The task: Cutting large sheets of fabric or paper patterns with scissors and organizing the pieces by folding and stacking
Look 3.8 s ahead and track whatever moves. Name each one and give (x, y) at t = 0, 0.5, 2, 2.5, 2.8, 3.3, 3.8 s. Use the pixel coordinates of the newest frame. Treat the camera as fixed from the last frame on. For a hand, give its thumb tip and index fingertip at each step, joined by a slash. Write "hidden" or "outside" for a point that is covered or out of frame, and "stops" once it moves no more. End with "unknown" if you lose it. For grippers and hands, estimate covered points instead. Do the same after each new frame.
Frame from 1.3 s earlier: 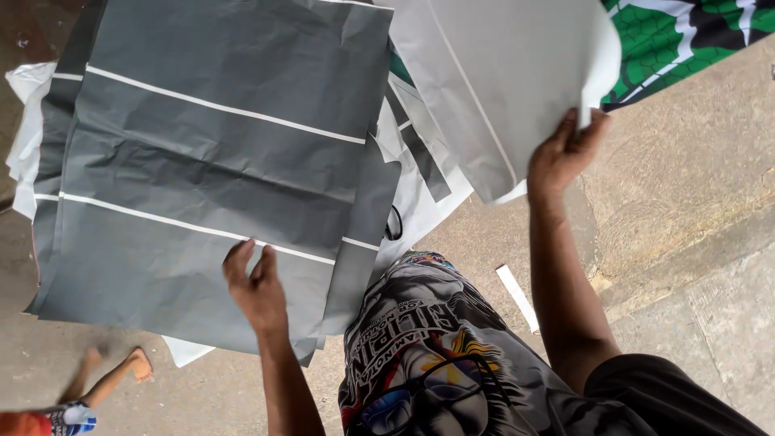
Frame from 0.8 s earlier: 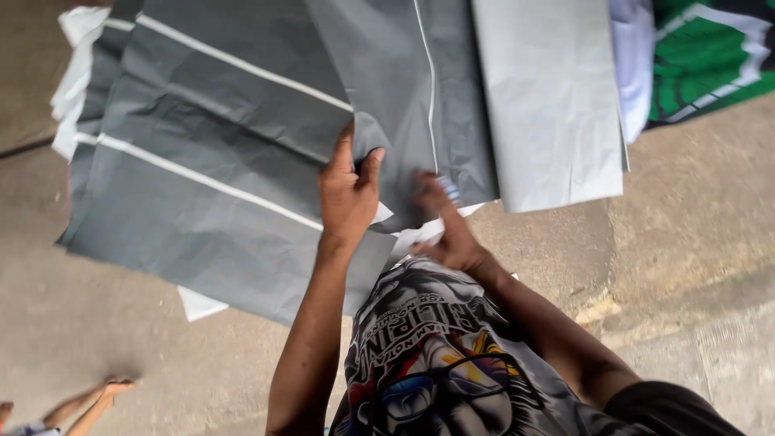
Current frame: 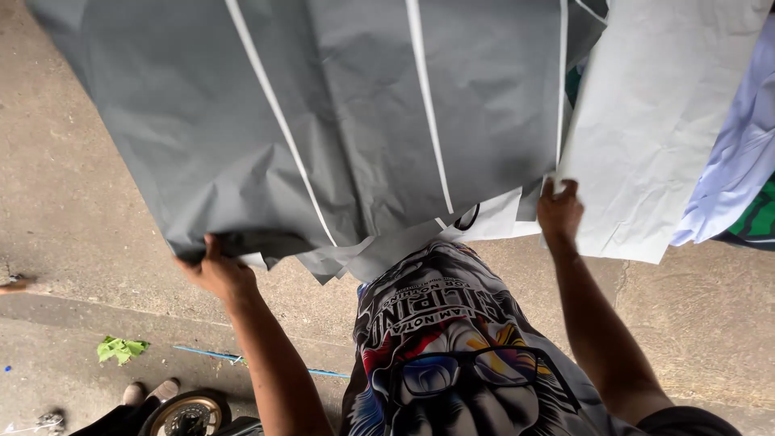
stack of gray paper sheets with white stripes and white backs: (327, 121) (347, 117) (398, 121) (314, 133) (361, 141) (390, 151) (396, 165)
large white-backed paper sheet: (660, 127) (660, 127) (660, 127) (660, 127) (660, 127) (659, 200) (740, 207)
left hand: (211, 227)/(173, 236) (280, 245)/(261, 245) (326, 247)/(325, 238) (196, 219)/(189, 194) (237, 236)/(225, 211) (286, 263)/(272, 241) (282, 277)/(273, 251)
right hand: (548, 179)/(558, 182) (504, 121)/(541, 120) (534, 140)/(555, 123) (583, 83)/(637, 68) (528, 197)/(556, 185) (597, 241)/(590, 247) (693, 272)/(729, 282)

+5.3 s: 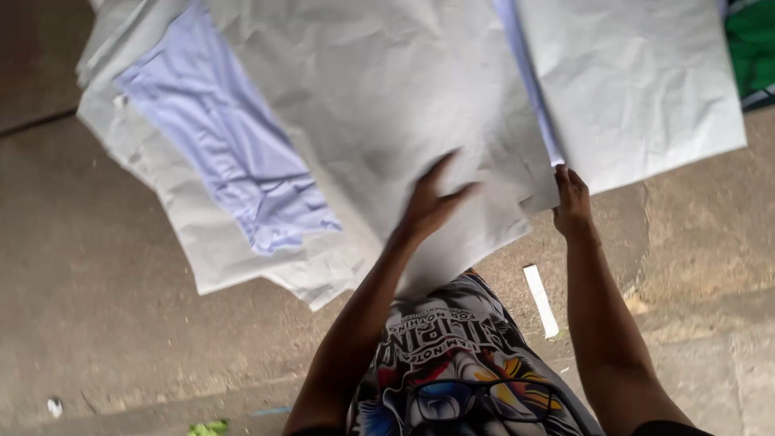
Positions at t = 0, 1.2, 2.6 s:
stack of gray paper sheets with white stripes and white backs: (394, 127) (394, 153) (490, 123)
left hand: (469, 187)/(451, 151) (362, 183)/(329, 186) (410, 149)/(385, 122)
right hand: (556, 193)/(563, 161) (445, 246)/(448, 247) (541, 207)/(556, 178)

